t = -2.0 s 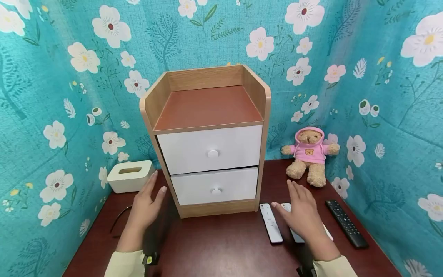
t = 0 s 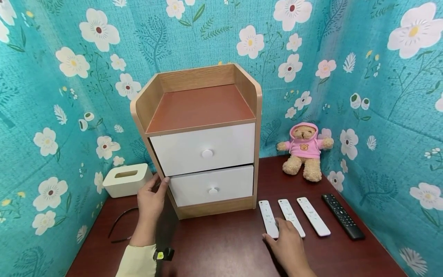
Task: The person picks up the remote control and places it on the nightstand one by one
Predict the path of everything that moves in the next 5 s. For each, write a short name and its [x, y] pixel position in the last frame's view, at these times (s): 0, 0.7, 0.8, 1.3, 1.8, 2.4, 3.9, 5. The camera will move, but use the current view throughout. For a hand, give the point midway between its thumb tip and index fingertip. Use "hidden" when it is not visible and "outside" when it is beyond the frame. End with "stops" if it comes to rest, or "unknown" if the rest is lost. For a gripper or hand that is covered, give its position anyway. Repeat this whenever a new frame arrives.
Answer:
white remote control: [269, 219] [268, 219] [268, 219] [268, 220] [270, 209] [279, 183] [284, 140] [185, 124]
right hand: [275, 228] [277, 232] [277, 233] [277, 235] [281, 223] [289, 199] [297, 157] [196, 137]

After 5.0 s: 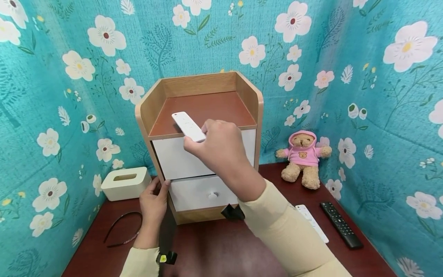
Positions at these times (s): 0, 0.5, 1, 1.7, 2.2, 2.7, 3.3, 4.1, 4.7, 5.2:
white remote control: [189, 127] [174, 121] [169, 121] stops
right hand: [200, 140] [181, 131] [173, 128] [171, 129] [176, 133] [223, 130] [292, 132] [298, 189] [297, 226] [296, 231]

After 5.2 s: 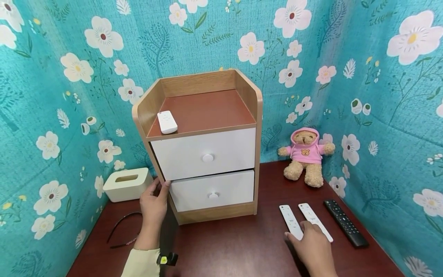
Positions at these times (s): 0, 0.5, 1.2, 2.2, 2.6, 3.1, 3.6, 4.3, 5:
white remote control: [291, 222] [291, 222] [292, 221] [295, 176] [297, 153] [299, 137] [282, 133] [219, 125] [195, 115]
right hand: [299, 230] [300, 235] [301, 235] [306, 187] [310, 163] [313, 150] [294, 145] [231, 137] [207, 127]

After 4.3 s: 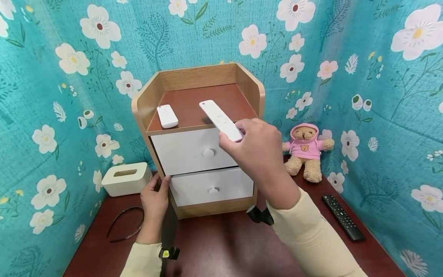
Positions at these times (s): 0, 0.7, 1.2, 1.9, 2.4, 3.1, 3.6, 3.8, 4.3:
white remote control: [221, 121] [196, 110] [194, 113] stops
right hand: [233, 133] [208, 123] [202, 122] [203, 123] [233, 142] [289, 188] [310, 215] [314, 220] [321, 228]

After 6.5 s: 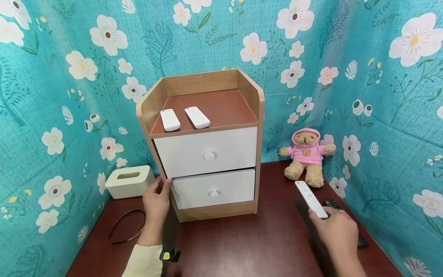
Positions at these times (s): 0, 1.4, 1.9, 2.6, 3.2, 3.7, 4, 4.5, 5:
white remote control: [311, 199] [295, 111] [267, 104] [228, 113] [219, 115] stops
right hand: [323, 211] [308, 127] [279, 118] [240, 128] [227, 123] [227, 121] [227, 118] [228, 120] [250, 145]

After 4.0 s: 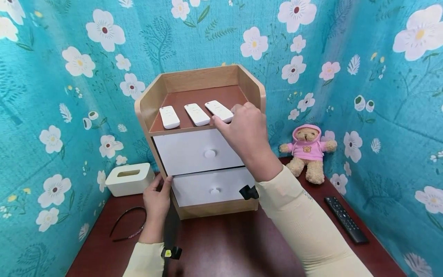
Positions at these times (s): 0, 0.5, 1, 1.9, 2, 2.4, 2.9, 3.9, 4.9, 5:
right hand: [227, 115] [229, 118] [250, 143] [319, 204] [328, 208] [356, 223] [360, 228] [360, 236] [356, 230] [355, 225]

